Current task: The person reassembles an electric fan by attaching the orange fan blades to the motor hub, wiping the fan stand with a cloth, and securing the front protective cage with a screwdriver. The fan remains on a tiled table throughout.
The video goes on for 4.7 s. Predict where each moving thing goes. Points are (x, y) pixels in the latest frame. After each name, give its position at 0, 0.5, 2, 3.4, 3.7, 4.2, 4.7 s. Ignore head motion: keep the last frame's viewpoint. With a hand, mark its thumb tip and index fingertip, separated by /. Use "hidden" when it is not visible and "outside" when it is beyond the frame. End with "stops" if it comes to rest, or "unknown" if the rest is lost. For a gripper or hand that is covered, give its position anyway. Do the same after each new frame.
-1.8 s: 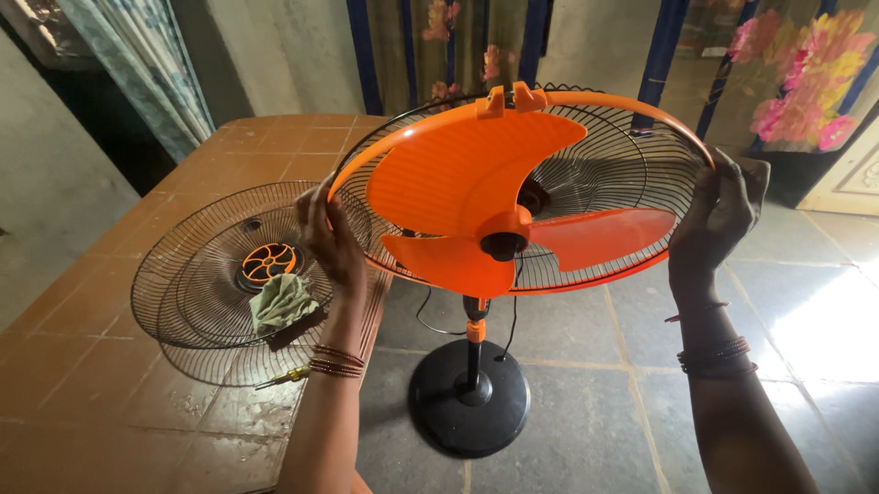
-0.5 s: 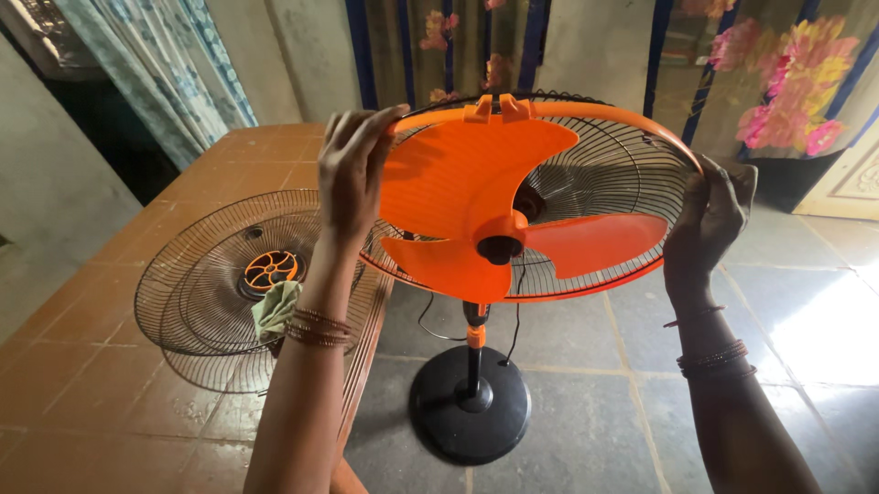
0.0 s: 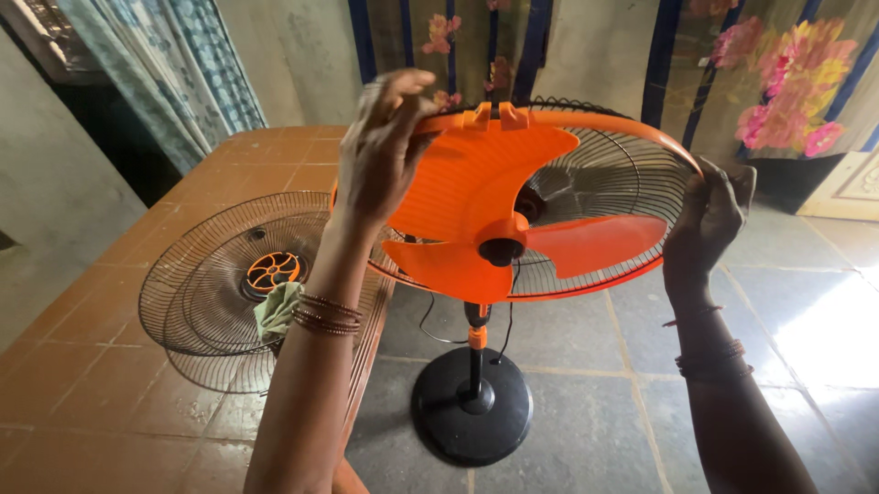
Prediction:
orange fan guard ring: (519, 204) (519, 208) (517, 202) (544, 204) (541, 203) (524, 207) (517, 216)
yellow-handled screwdriver: hidden hidden hidden hidden hidden (454, 348) (671, 167)
left hand: (442, 126)/(440, 103) (471, 119)/(474, 96) (354, 157)/(358, 135) (375, 178)/(369, 151) (385, 184)/(367, 141) (395, 184)/(368, 102) (506, 142)/(506, 98)
right hand: (693, 175)/(688, 168) (688, 179)/(686, 170) (686, 202)/(691, 176) (334, 400)/(327, 382) (326, 381)/(329, 376) (523, 353)/(509, 340) (735, 188)/(732, 165)

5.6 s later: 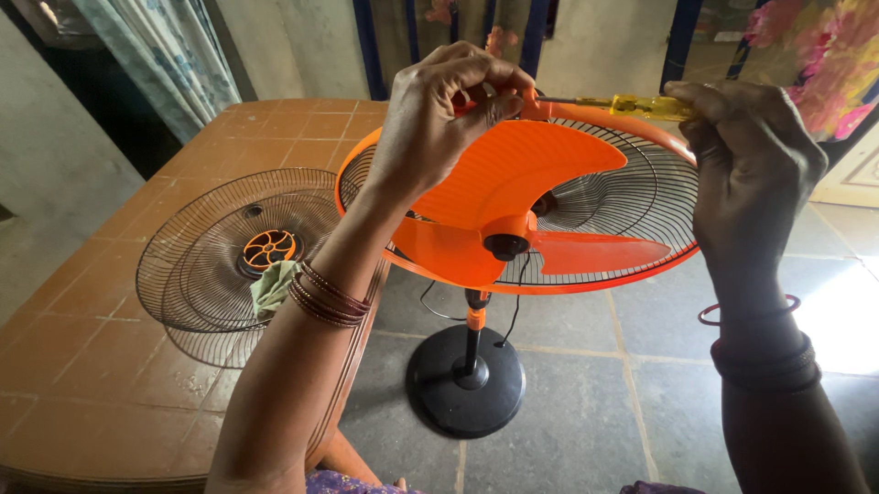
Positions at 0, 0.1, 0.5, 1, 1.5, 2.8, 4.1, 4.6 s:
right hand: (700, 124)/(682, 98) (706, 117)/(695, 99) (709, 106)/(720, 94) (729, 99)/(730, 79) (723, 82)/(734, 85) (721, 79)/(734, 90) (709, 86)/(723, 90) (714, 95)/(722, 80)

